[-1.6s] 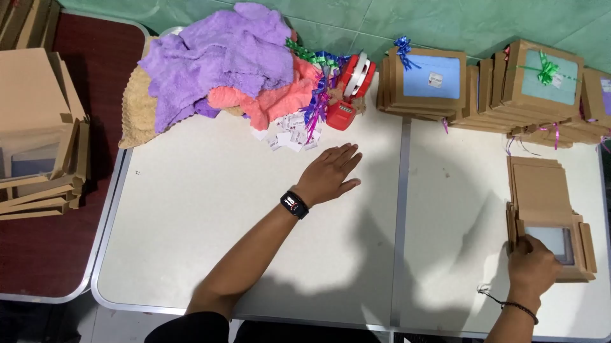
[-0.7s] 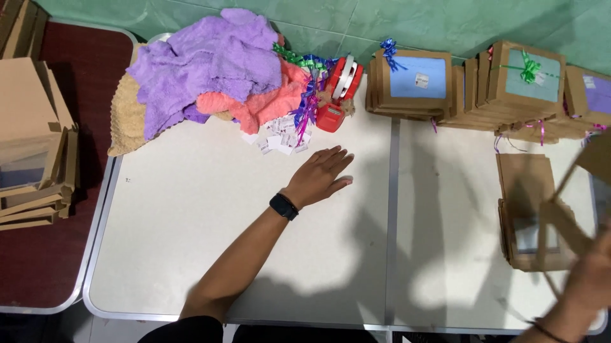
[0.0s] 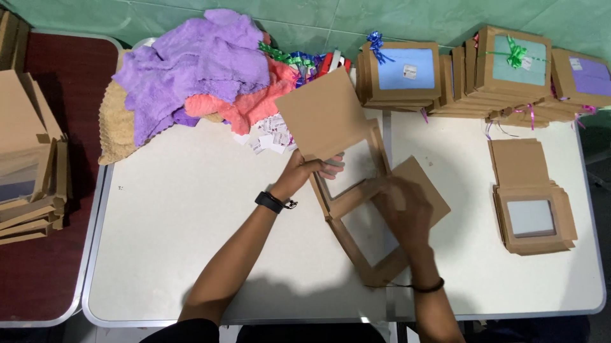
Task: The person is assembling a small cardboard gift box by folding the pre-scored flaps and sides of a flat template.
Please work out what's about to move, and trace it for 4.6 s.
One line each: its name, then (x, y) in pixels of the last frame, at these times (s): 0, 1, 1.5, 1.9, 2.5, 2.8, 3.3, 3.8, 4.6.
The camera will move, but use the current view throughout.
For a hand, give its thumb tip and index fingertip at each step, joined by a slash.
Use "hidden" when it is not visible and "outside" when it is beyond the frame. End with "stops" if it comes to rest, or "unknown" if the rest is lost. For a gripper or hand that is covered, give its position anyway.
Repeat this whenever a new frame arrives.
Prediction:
brown cardboard window box template: (336, 145) (329, 146) (341, 173) (343, 173) (338, 175) (344, 177) (346, 185) (349, 160) (346, 149)
brown cardboard window box template: (390, 219) (474, 197) stops
left hand: (326, 165)/(336, 147) (308, 166)/(321, 142) (324, 162)/(306, 122) (362, 230)/(341, 182) (345, 242)/(326, 178) (342, 223)/(315, 173) (307, 197)/(304, 189) (306, 160)/(301, 158) (321, 147)/(322, 146)
right hand: (379, 191)/(389, 180) (451, 193)/(461, 175) (369, 203)/(371, 177) (347, 220)/(348, 182) (342, 215)/(364, 176) (349, 212)/(372, 176) (387, 192)/(386, 186) (402, 167)/(392, 168) (383, 158)/(375, 161)

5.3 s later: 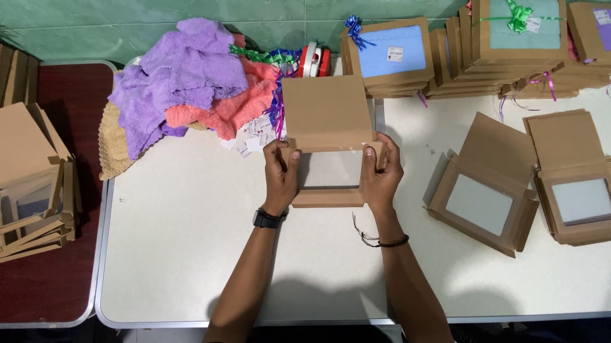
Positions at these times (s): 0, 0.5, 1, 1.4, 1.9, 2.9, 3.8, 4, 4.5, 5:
brown cardboard window box template: (328, 144) (330, 143) (330, 149) (330, 151) (326, 149) (331, 146) (330, 146) (329, 148) (327, 155) (329, 161)
left hand: (293, 153)/(282, 148) (298, 154)/(297, 143) (291, 149)/(292, 131) (289, 149)/(296, 141) (280, 148)/(281, 133) (277, 152)/(274, 132) (284, 146)/(288, 136) (294, 147)/(296, 143) (293, 151)/(295, 154) (292, 148)/(295, 161)
right hand: (371, 152)/(380, 139) (379, 151)/(382, 141) (374, 151)/(375, 145) (373, 152)/(372, 151) (382, 150)/(380, 144) (383, 149)/(383, 144) (374, 148)/(374, 144) (373, 148)/(372, 146) (367, 155)/(363, 156) (368, 154)/(366, 165)

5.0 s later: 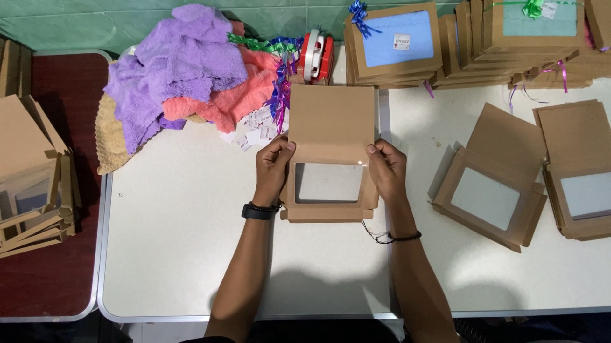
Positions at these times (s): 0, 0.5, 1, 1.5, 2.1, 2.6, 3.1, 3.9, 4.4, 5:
brown cardboard window box template: (331, 154) (331, 151) (334, 148) (344, 126) (330, 83) (323, 78) (327, 79) (330, 78) (326, 77) (325, 79)
left hand: (292, 142)/(296, 156) (295, 144)/(302, 140) (299, 151)/(291, 131) (305, 154)/(297, 131) (295, 147)/(284, 124) (294, 145)/(278, 122) (285, 140)/(273, 143) (288, 142)/(289, 152) (297, 145)/(296, 149) (292, 146)/(292, 149)
right hand: (371, 147)/(369, 158) (372, 147)/(366, 154) (380, 145)/(384, 133) (387, 142)/(397, 125) (382, 139)/(393, 130) (367, 142)/(367, 142) (372, 142)/(369, 145) (378, 141)/(374, 143) (369, 144)/(367, 145) (361, 148)/(363, 147)

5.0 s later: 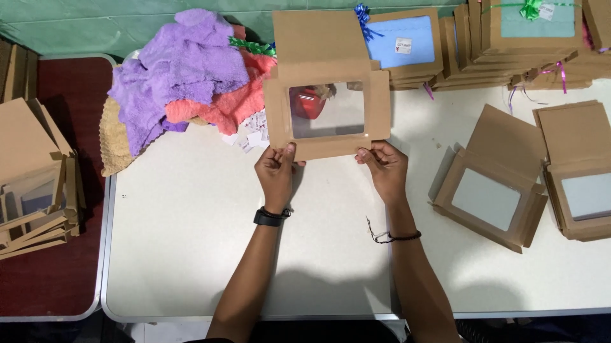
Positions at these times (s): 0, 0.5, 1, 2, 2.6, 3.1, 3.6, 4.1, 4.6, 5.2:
brown cardboard window box template: (326, 81) (324, 80) (323, 77) (323, 83) (327, 86) (332, 87) (328, 107) (327, 114) (329, 113) (331, 110)
left hand: (293, 147)/(293, 151) (308, 152)/(282, 133) (312, 159)/(305, 146) (332, 156)/(350, 130) (328, 161)/(348, 131) (330, 170)/(325, 115) (293, 140)/(288, 124) (289, 135)/(287, 124) (289, 136)/(290, 125) (292, 132)/(289, 114)
right hand: (362, 149)/(363, 149) (361, 149)/(365, 145) (361, 150)/(372, 131) (357, 155)/(369, 140) (357, 154)/(363, 137) (367, 147)/(376, 130) (375, 143)/(388, 129) (379, 135)/(375, 132) (372, 129)/(372, 120) (372, 128)/(376, 111)

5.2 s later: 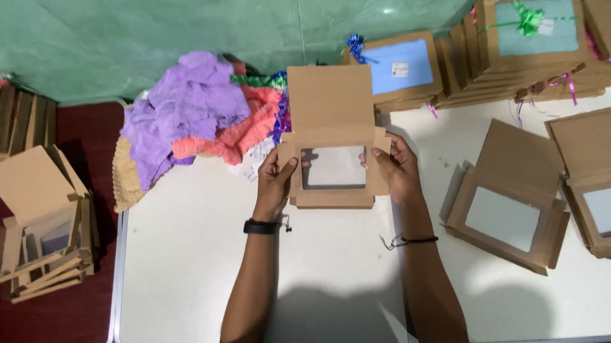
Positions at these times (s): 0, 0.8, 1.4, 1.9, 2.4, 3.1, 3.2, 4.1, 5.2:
brown cardboard window box template: (332, 138) (335, 156) (331, 157) (332, 159) (331, 161) (330, 163) (329, 163) (334, 190) (331, 185)
left hand: (295, 162)/(290, 144) (296, 164)/(289, 158) (294, 163)/(288, 159) (293, 161)/(288, 157) (293, 161)/(290, 159) (305, 169)/(292, 155) (297, 164)/(288, 152) (290, 159)/(292, 150) (297, 167)/(289, 155)
right hand: (374, 153)/(377, 136) (378, 152)/(379, 145) (382, 152)/(373, 150) (374, 154)/(374, 154) (370, 156)/(373, 154) (368, 159)/(369, 154) (375, 155)/(371, 151) (367, 159)/(367, 153) (368, 165)/(372, 155)

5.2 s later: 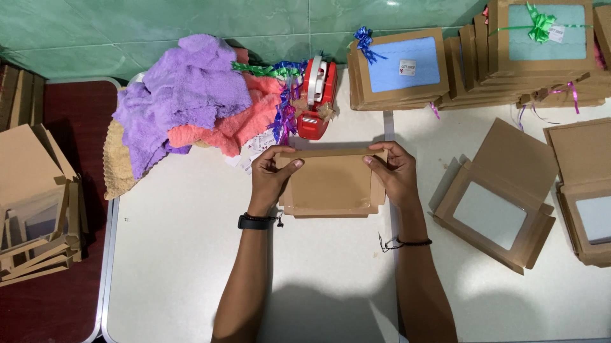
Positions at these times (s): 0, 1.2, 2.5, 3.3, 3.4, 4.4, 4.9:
brown cardboard window box template: (331, 180) (332, 181) (331, 186) (333, 184) (334, 185) (337, 147) (334, 144)
left hand: (298, 160)/(289, 148) (296, 155)/(294, 137) (307, 163)/(304, 158) (294, 166)/(299, 153) (295, 161)/(297, 151) (294, 152)/(290, 141) (288, 151)/(284, 143)
right hand: (369, 161)/(374, 152) (368, 159)/(363, 150) (358, 162)/(358, 158) (368, 153)/(367, 150) (371, 150)/(368, 148) (376, 146)/(378, 143) (398, 140)/(389, 147)

